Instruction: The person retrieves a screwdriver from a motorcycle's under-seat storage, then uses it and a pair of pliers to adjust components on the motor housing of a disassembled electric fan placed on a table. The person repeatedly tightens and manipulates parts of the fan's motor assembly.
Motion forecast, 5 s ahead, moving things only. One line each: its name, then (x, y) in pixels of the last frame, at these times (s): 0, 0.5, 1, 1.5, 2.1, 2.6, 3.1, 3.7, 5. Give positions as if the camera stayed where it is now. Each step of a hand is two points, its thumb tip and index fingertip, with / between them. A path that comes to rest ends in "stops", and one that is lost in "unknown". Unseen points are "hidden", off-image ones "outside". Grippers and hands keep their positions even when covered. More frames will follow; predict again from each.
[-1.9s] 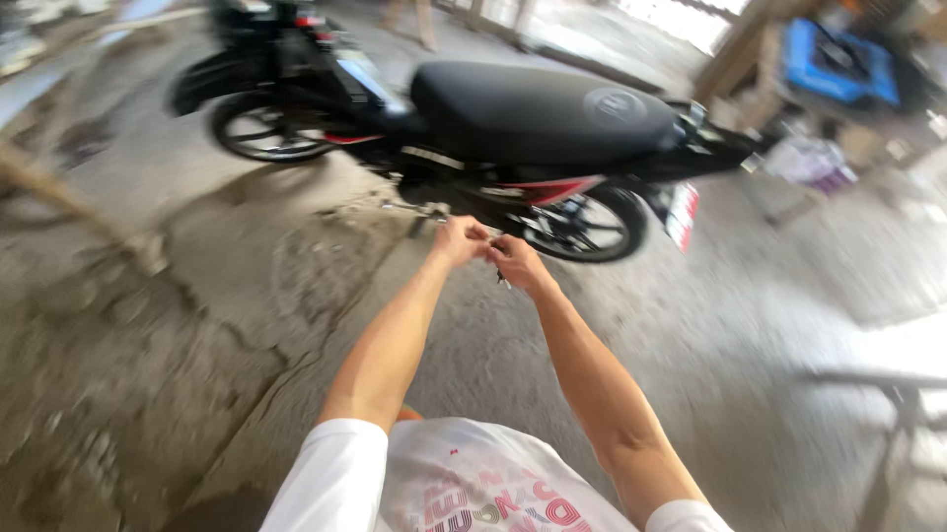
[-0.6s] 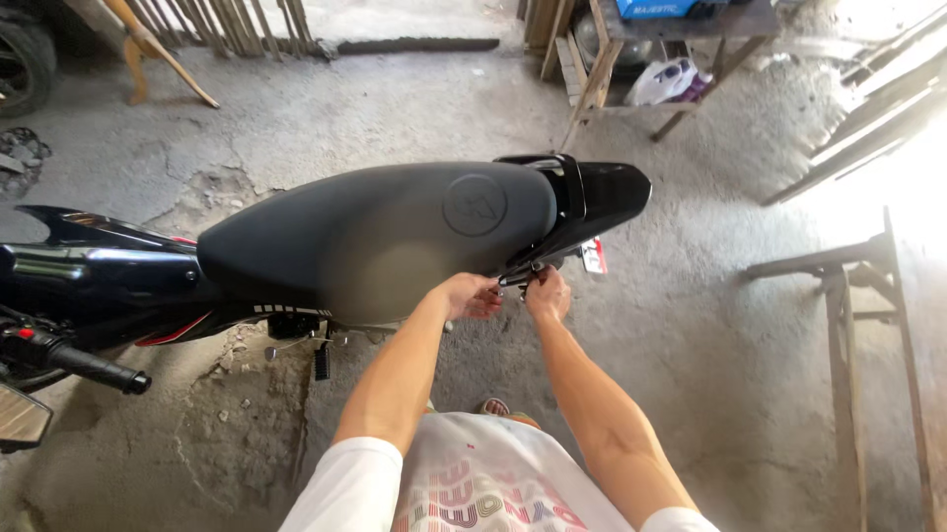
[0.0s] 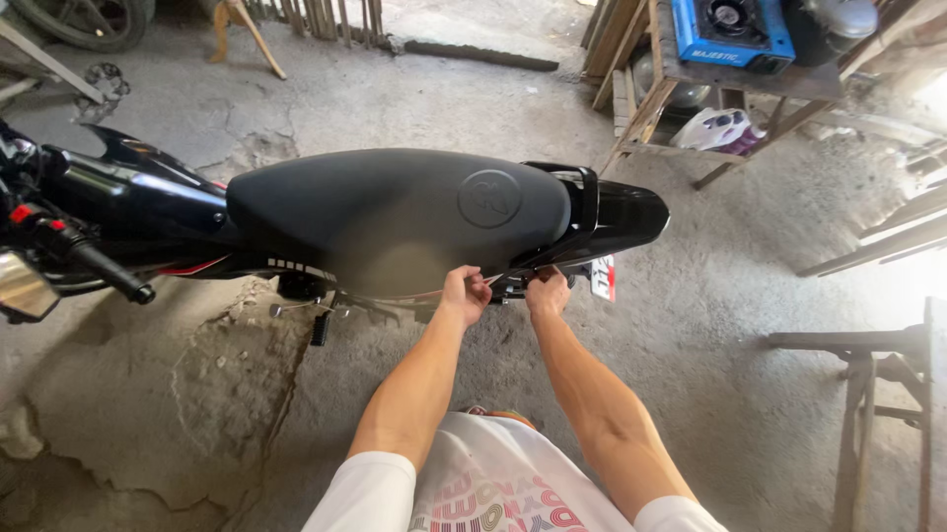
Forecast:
black motorcycle seat: (400, 216) (364, 217) (313, 157) (300, 169) (283, 141) (302, 85) (297, 91) (305, 87) (265, 88)
bunch of motorcycle keys: (537, 276) (487, 291) (578, 286) (682, 281) (682, 281) hidden hidden hidden hidden
dark grey rag: hidden hidden (427, 272) (427, 272) (457, 191) (440, 122) (438, 111) (442, 110) (468, 130)
left hand: (475, 271)/(471, 277) (432, 257)/(433, 261) (375, 212)/(367, 180) (410, 229)/(407, 215) (411, 194)/(409, 186) (416, 153)/(418, 152) (420, 159)/(421, 158) (417, 154)/(420, 153) (456, 191)/(453, 188)
right hand: (533, 275)/(537, 273) (492, 297)/(499, 302) (474, 269)/(476, 270) (460, 262)/(465, 256) (451, 217)/(445, 216) (465, 187)/(463, 179) (466, 188)/(449, 166) (463, 176)/(459, 166) (463, 172)/(462, 170)

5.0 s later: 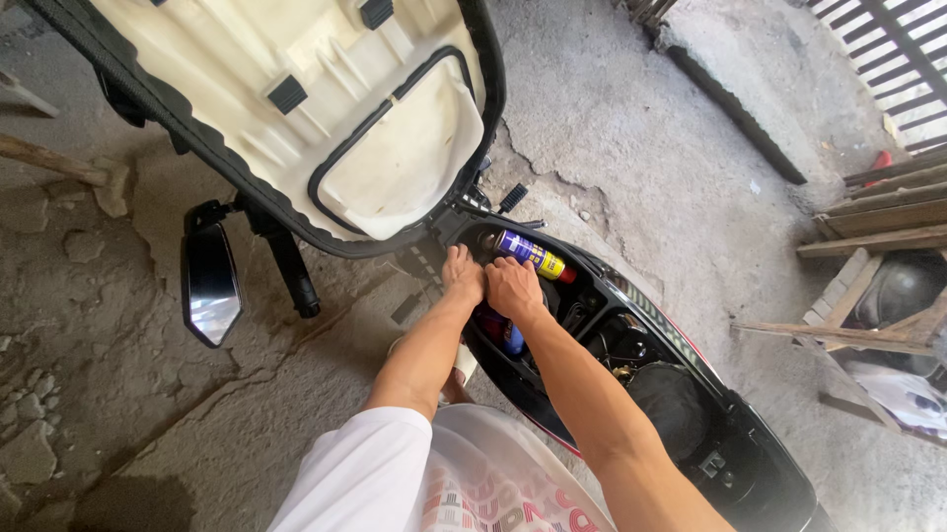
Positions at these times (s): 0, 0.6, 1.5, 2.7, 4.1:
black motorcycle seat: (318, 111) (318, 111) (318, 111) (337, 257) (514, 343)
small black screwdriver: hidden hidden hidden (471, 411) outside
dark grey rag: (527, 293) (524, 301) hidden (427, 403) hidden
left hand: (473, 286)/(470, 279) (468, 284)/(464, 281) (467, 307)/(465, 291) (264, 404)/(362, 361) outside
right hand: (491, 285)/(491, 280) (483, 290)/(486, 286) (457, 290)/(453, 275) (463, 410)/(469, 399) outside

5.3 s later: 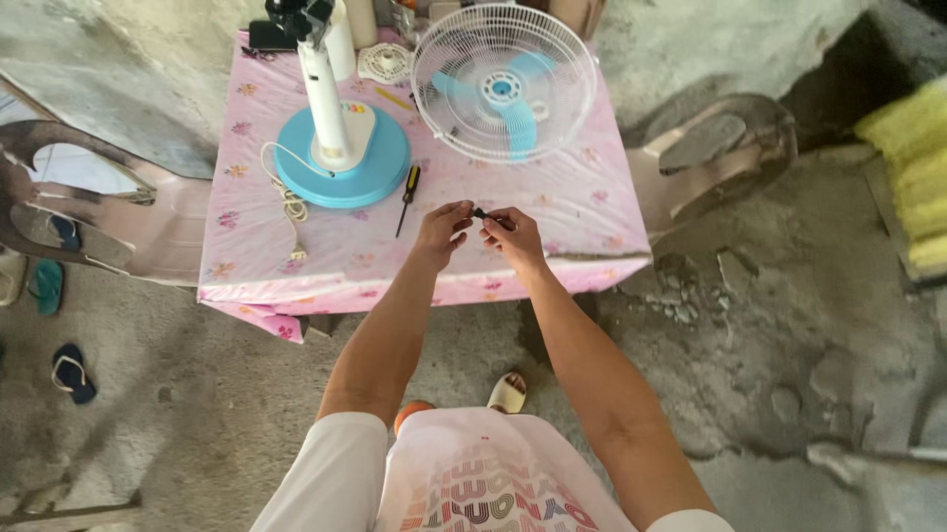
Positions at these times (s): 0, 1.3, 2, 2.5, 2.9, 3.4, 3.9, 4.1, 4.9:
small black screwdriver: (493, 219) (415, 99) (354, 42) (357, 36) (378, 47) (386, 58) (343, 33) (327, 7) outside
white fan stand with motor and blue base: (329, 111) (329, 111) (329, 111) (307, 92) (303, 90) (296, 88) (327, 118) (322, 98) (331, 95)
left hand: (465, 205)/(469, 205) (378, 89)/(381, 90) (355, 82)/(364, 80) (314, 70)/(275, 63) (321, 57)/(291, 47) (307, 48)/(283, 54) (326, 68)/(301, 64) (320, 46)/(302, 34) (320, 46)/(289, 36)
right hand: (487, 220)/(487, 218) (411, 99)/(419, 100) (351, 23)/(344, 23) (354, 14)/(341, 25) (378, 25)/(368, 36) (384, 37)/(374, 47) (343, 19)/(332, 34) outside/(320, 10) outside

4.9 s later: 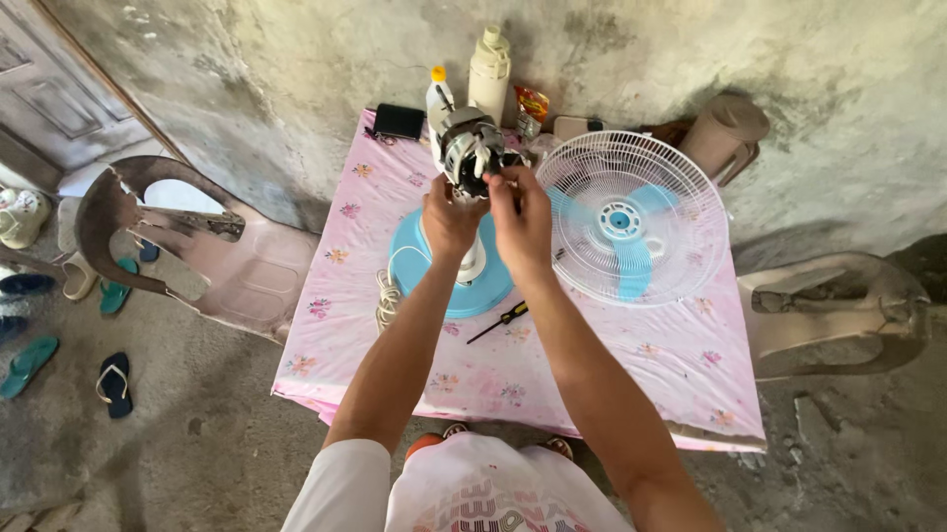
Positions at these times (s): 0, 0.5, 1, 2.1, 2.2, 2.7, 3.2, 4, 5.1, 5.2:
small black screwdriver: (511, 189) (485, 200) (471, 194) (467, 185) (464, 185) hidden hidden hidden (545, 222) (544, 241)
left hand: (485, 203)/(455, 186) (478, 204)/(461, 188) (424, 136)/(426, 125) (444, 123)/(468, 131) (445, 122)/(469, 131) (443, 123)/(466, 134) (441, 124)/(465, 133) (441, 124)/(463, 129) (462, 236)/(456, 244) (510, 260)/(506, 267)
right hand: (492, 175)/(487, 180) (466, 191)/(482, 188) (460, 189)/(476, 184) (458, 186)/(475, 188) (458, 187)/(474, 192) (465, 198)/(467, 192) (464, 187)/(467, 185) (468, 207)/(460, 182) (554, 218)/(552, 221) (553, 235)/(552, 236)

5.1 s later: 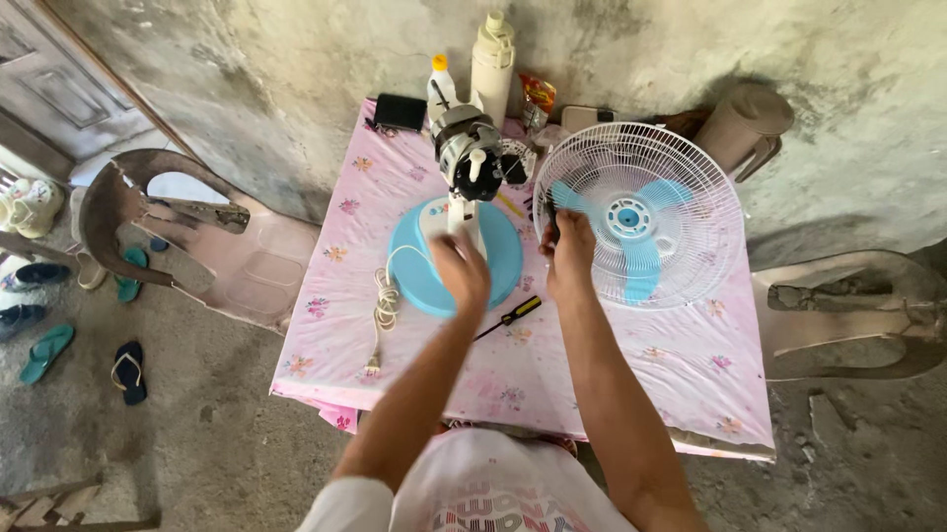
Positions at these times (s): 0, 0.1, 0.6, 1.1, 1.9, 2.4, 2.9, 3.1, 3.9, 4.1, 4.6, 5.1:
small black screwdriver: (550, 216) (549, 235) (537, 252) hidden hidden hidden (525, 267) (501, 279) (524, 299) (515, 294) (494, 296) (471, 278)
metal locking pliers: hidden hidden hidden (534, 210) (541, 196) (519, 192) (530, 244) (540, 241) (557, 301) (559, 299) (524, 309) (516, 311)
left hand: (464, 229)/(457, 237) (514, 255)/(509, 261) (532, 234)/(534, 242) (527, 223)/(522, 220) (527, 211)/(514, 210) (508, 193)/(505, 207) (538, 260)/(526, 266) (505, 253)/(515, 263) (518, 273)/(526, 271) (507, 262)/(517, 255) (485, 267)/(493, 259) (468, 253)/(479, 245)
right hand: (560, 212)/(558, 215) (559, 229)/(558, 230) (541, 254)/(546, 250) (566, 281)/(566, 253) (568, 282)/(573, 266) (553, 282)/(568, 259) (525, 245)/(525, 252) (539, 278)/(530, 260) (557, 340)/(545, 307) (562, 346)/(547, 291) (521, 327)/(512, 293) (520, 339)/(508, 289)

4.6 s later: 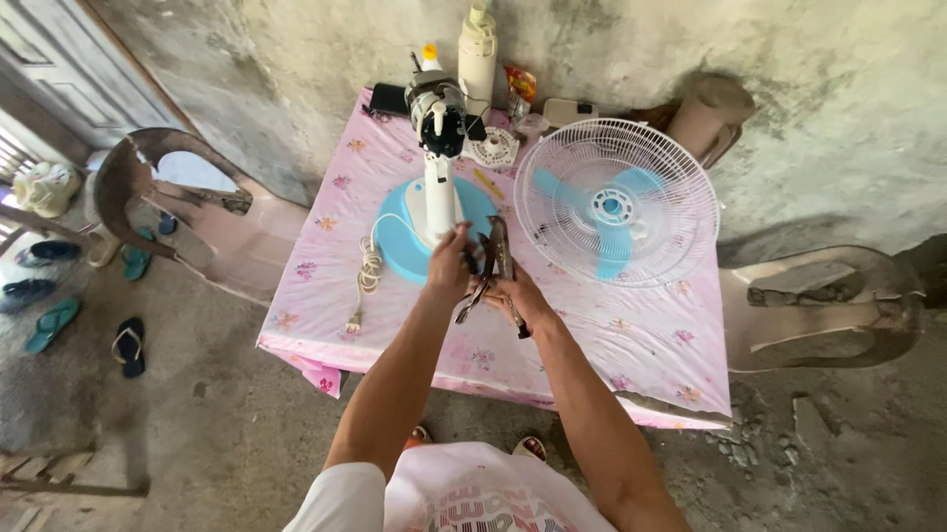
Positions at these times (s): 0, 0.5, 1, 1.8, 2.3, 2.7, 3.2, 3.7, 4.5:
small black screwdriver: (469, 259) (447, 239) (438, 230) (444, 235) (449, 242) (442, 256) (472, 243) (452, 227) (459, 227)
metal locking pliers: (496, 270) (485, 268) (486, 261) (487, 257) (482, 259) (479, 267) (492, 263) (490, 239) (495, 239)
left hand: (460, 230)/(469, 225) (443, 215)/(455, 210) (451, 230)/(451, 215) (461, 235)/(462, 220) (457, 242)/(453, 240) (438, 270)/(436, 264) (488, 244)/(494, 256) (468, 220)/(477, 219) (474, 219)/(484, 224)
right hand: (490, 283)/(485, 255) (487, 291)/(479, 248) (490, 284)/(483, 242) (490, 277)/(490, 239) (498, 286)/(489, 257) (496, 292)/(489, 269) (493, 273)/(490, 262) (544, 266)/(551, 262) (549, 268)/(549, 278)

